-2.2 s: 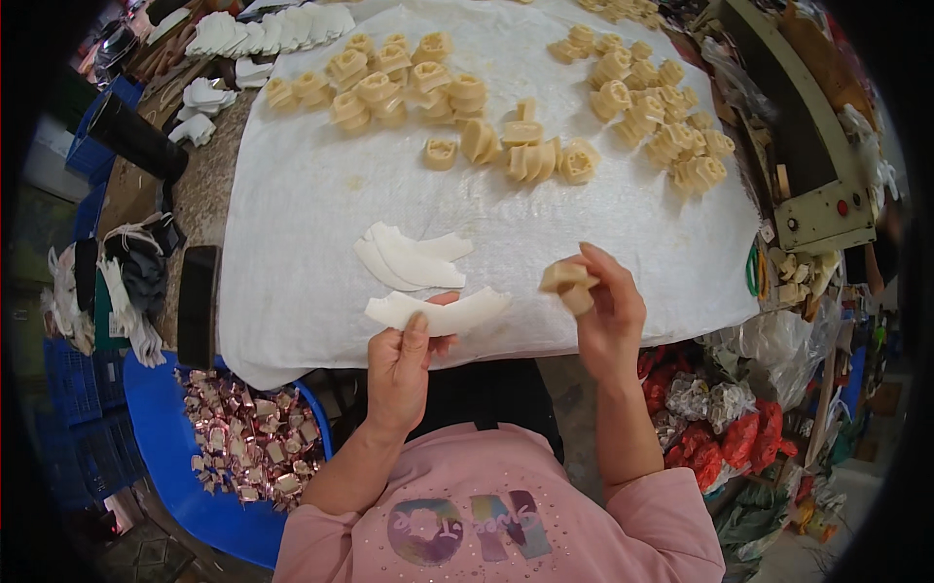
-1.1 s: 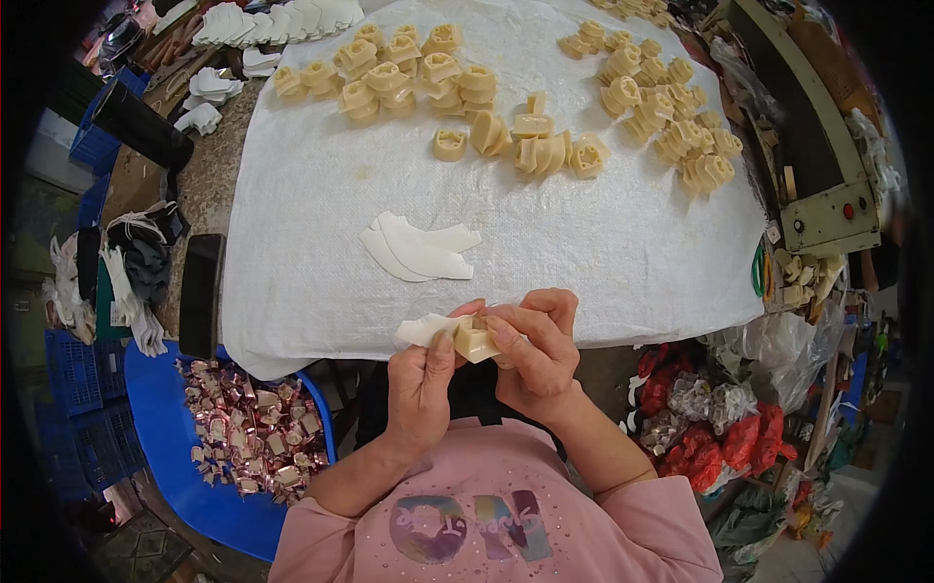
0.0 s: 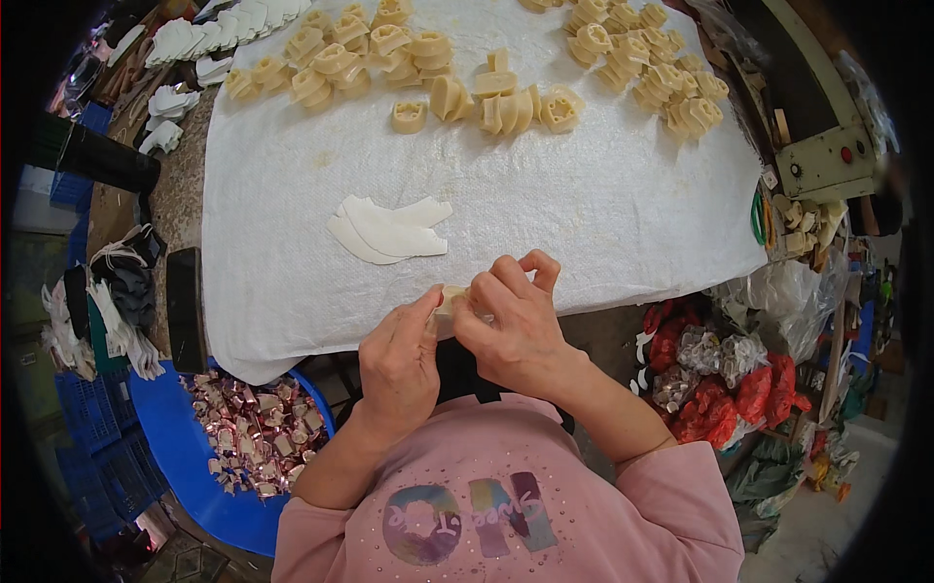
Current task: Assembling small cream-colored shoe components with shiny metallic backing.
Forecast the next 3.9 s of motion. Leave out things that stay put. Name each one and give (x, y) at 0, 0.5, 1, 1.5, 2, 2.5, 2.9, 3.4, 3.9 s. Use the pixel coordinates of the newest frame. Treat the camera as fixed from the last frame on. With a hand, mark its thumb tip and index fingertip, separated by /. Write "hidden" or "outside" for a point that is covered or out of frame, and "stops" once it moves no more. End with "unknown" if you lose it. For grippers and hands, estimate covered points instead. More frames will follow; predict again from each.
cream plastic shoe heel: (451, 306) (457, 328) (464, 336) (433, 323) (465, 332) (446, 331) (461, 352) (457, 321) (472, 329)
curved white and metallic pink cover: hidden (447, 325) (456, 341) (450, 293) (461, 320) (453, 323) (475, 357) (467, 334) (479, 345)
left hand: (433, 315)/(438, 290) (445, 334)/(440, 314) (459, 333)/(450, 334) (428, 343)/(423, 345) (450, 356)/(450, 351) (440, 344)/(432, 348) (458, 350)/(445, 362) (459, 323)/(446, 317) (467, 329)/(456, 320)
right hand: (471, 324)/(467, 319) (472, 339)/(461, 327) (471, 349)/(461, 338) (489, 330)/(481, 307) (503, 331)/(478, 321) (486, 313)/(469, 297) (465, 342)/(447, 299) (470, 324)/(464, 304) (476, 326)/(482, 319)

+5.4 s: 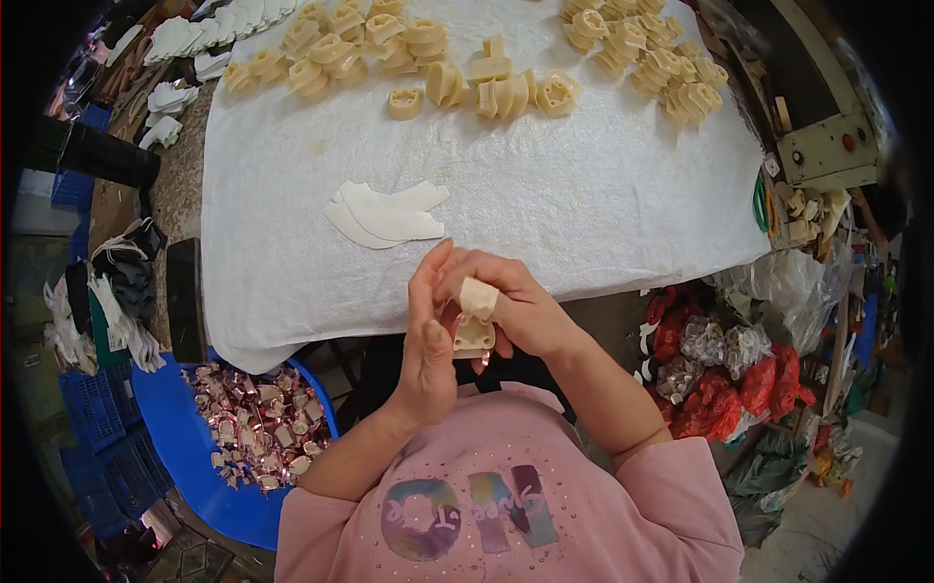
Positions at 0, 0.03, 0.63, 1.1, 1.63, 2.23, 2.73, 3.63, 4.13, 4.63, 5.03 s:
cream plastic shoe heel: (471, 335) (474, 338) (463, 306) (462, 292) (439, 284) (469, 296) (473, 300) (457, 279) (460, 287) (240, 351) hidden
curved white and metallic pink cover: (454, 318) (455, 318) (460, 292) (453, 281) (432, 280) (458, 317) (474, 323) (474, 283) (460, 282) (240, 346) hidden
left hand: (428, 323)/(449, 257) (434, 325)/(446, 257) (440, 290)/(445, 247) (461, 309)/(447, 236) (453, 314)/(420, 233) (469, 311)/(464, 261) (482, 306)/(462, 270) (476, 282)/(442, 252) (466, 306)/(453, 299) (241, 363)/(228, 349) (252, 365)/(231, 345)
right hand: (463, 290)/(448, 293) (458, 299)/(447, 304) (471, 307)/(442, 272) (482, 282)/(443, 267) (466, 281)/(472, 246) (483, 261)/(480, 275) (492, 266)/(477, 275) (486, 257)/(468, 245) (461, 290)/(465, 278) (429, 240)/(419, 210) (428, 232)/(416, 222)

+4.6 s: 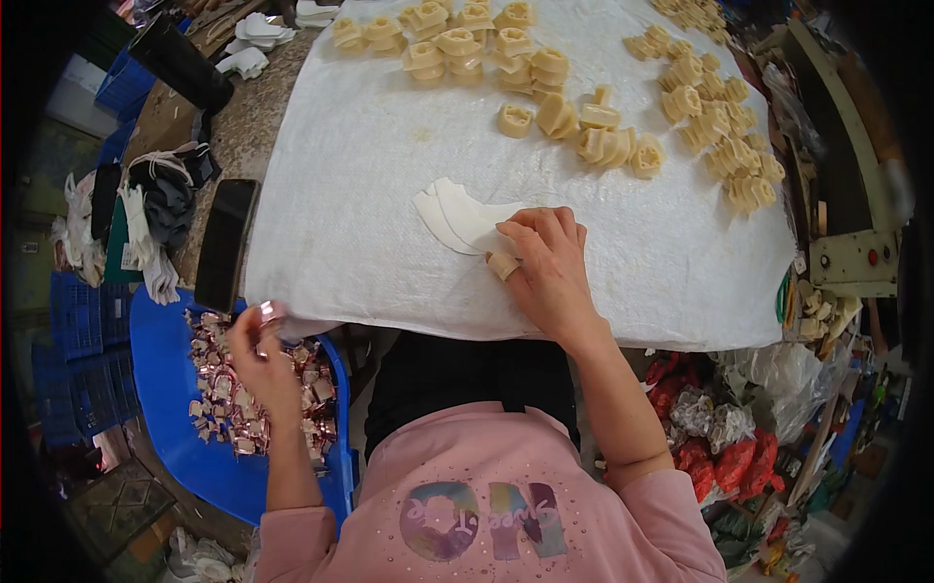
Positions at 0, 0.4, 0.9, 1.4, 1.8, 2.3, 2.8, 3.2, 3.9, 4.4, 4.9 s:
cream plastic shoe heel: (647, 156) (647, 156) (647, 156) (647, 156) (647, 156) (647, 156) (647, 156) (647, 156) (643, 186) (670, 188) (663, 185)
cream plastic shoe heel: hidden hidden hidden hidden hidden hidden hidden hidden (666, 156) (666, 156) (646, 182)
curved white and metallic pink cover: (473, 223) (473, 223) (460, 237) (473, 242) (490, 250) (642, 239) (552, 259) (472, 269) (467, 277) (473, 284) (473, 287)
curved white and metallic pink cover: (504, 213) (491, 222) (476, 233) (460, 245) (478, 255) (473, 215) (460, 228) stops
curved white and metallic pink cover: (436, 224) (436, 224) (436, 224) (450, 258) (469, 262) (477, 244) (461, 241) stops
left hand: (264, 329)/(254, 311) (278, 335)/(262, 308) (427, 256)/(413, 212) (451, 246)/(450, 230) (483, 267)/(484, 268) (433, 232)/(434, 223) (481, 286)/(486, 239) (471, 261)/(493, 237) (456, 262)/(485, 256) (461, 268)/(494, 265) (461, 272)/(496, 269)
right hand: (501, 262)/(502, 232) (500, 254)/(492, 242) (503, 254)/(490, 236) (500, 265)/(496, 241) (503, 283)/(505, 261) (673, 238)/(670, 244) (556, 276)/(565, 268) (622, 214)/(626, 172) (635, 196)/(655, 166) (652, 188)/(675, 164) (646, 197)/(661, 168)

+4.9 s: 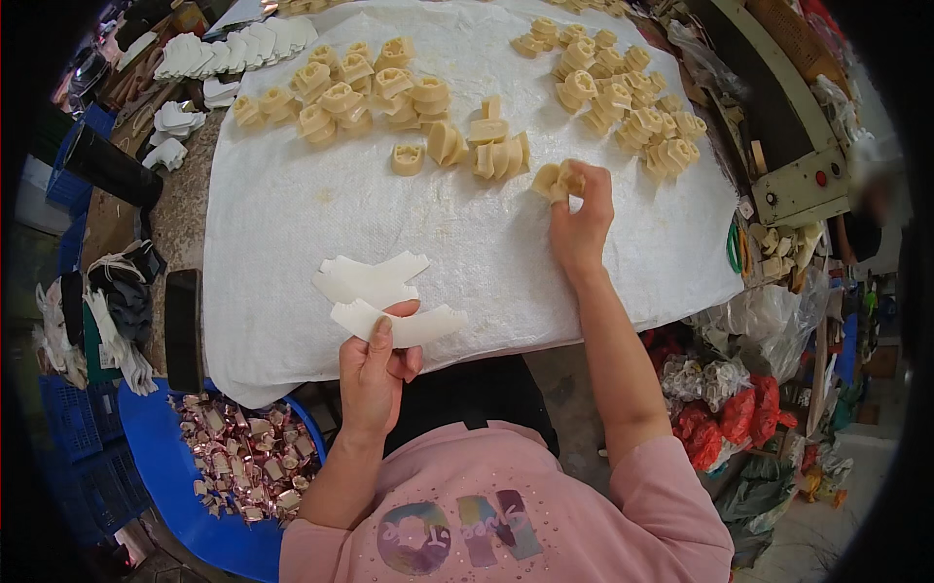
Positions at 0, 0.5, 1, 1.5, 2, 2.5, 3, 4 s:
cream plastic shoe heel: (572, 178) (530, 255) (521, 290) (521, 318) (451, 369) (454, 361) (440, 339) (454, 364)
cream plastic shoe heel: (547, 182) (508, 224) stops
curved white and metallic pink cover: (398, 328) (410, 325) (409, 322) (412, 326) (410, 348) (415, 347) (413, 340) (444, 361)
left hand: (382, 317)/(417, 305) (388, 318)/(422, 302) (384, 323)/(415, 296) (387, 330)/(420, 307) (413, 349)/(449, 324) (413, 353)/(443, 321) (398, 344)/(407, 327) (456, 360)/(442, 355)
right hand: (559, 194)/(566, 163) (520, 275)/(535, 233) (518, 296)/(526, 280) (530, 328)/(523, 297) (466, 364)/(470, 362) (464, 353)/(467, 351) (468, 353)/(457, 340) (468, 376)/(454, 365)

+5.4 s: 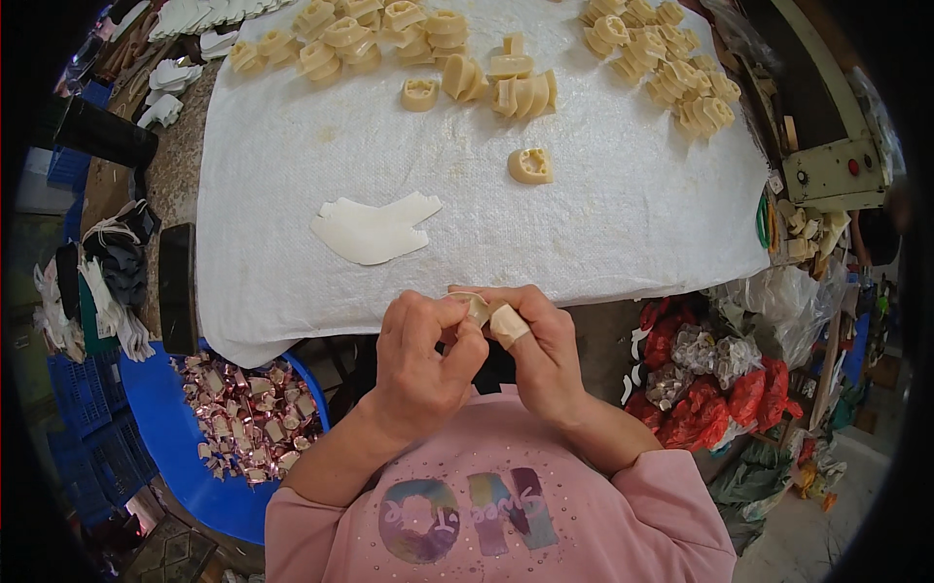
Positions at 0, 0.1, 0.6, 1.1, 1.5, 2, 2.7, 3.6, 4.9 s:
cream plastic shoe heel: (476, 310) (474, 315) (464, 338) (459, 298) (464, 296) (472, 298) (456, 320) (460, 320) (467, 310)
curved white and metallic pink cover: (470, 297) (452, 295) (487, 349) (472, 315) (476, 313) (481, 306) (447, 300) (457, 306) (456, 332)
left hand: (463, 333)/(470, 327) (456, 331)/(463, 326) (469, 337)/(460, 345) (456, 298)/(449, 290) (467, 302)/(461, 290) (471, 316)/(462, 313) (443, 315)/(453, 259) (433, 301)/(437, 251) (463, 321)/(459, 273)
right hand: (496, 311)/(472, 292) (483, 310)/(465, 290) (475, 327)/(459, 280) (481, 307)/(468, 273) (479, 306)/(479, 286) (493, 314)/(474, 263) (462, 331)/(456, 287) (469, 313)/(434, 283) (484, 281)/(477, 286)

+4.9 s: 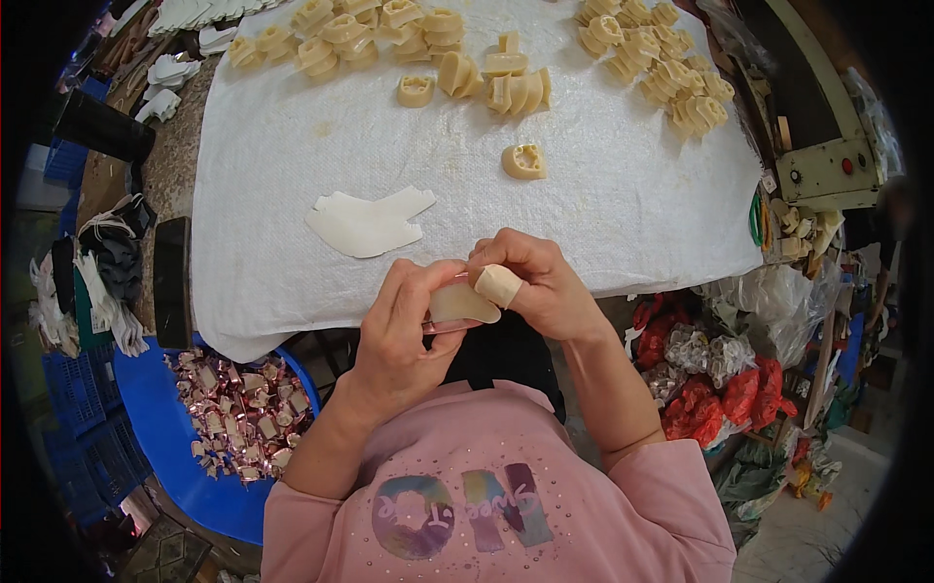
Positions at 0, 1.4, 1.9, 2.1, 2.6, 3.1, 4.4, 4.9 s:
cream plastic shoe heel: (463, 303) (422, 286) (202, 402) hidden hidden hidden hidden hidden
curved white and metallic pink cover: (451, 325) (439, 288) (209, 402) hidden hidden hidden hidden hidden
curved white and metallic pink cover: (375, 213) (375, 213) (375, 213) (375, 213) (386, 239) (398, 256) (432, 216) (390, 248)
curved white and metallic pink cover: (360, 242) (360, 242) (360, 242) (360, 242) hidden hidden (415, 260) (429, 264)
left hand: (458, 314)/(455, 266) (427, 285)/(395, 267) (214, 398)/(182, 395) (237, 354)/(207, 337) (360, 299)/(352, 276) (374, 291)/(370, 268) (412, 284)/(404, 273) (374, 250)/(410, 223)
right hand: (479, 274)/(473, 279) (471, 248)/(450, 232) (402, 253)/(388, 233) (409, 243)/(395, 233) (424, 281)/(401, 261) (419, 294)/(401, 277) (481, 248)/(464, 222) (537, 190)/(536, 149)

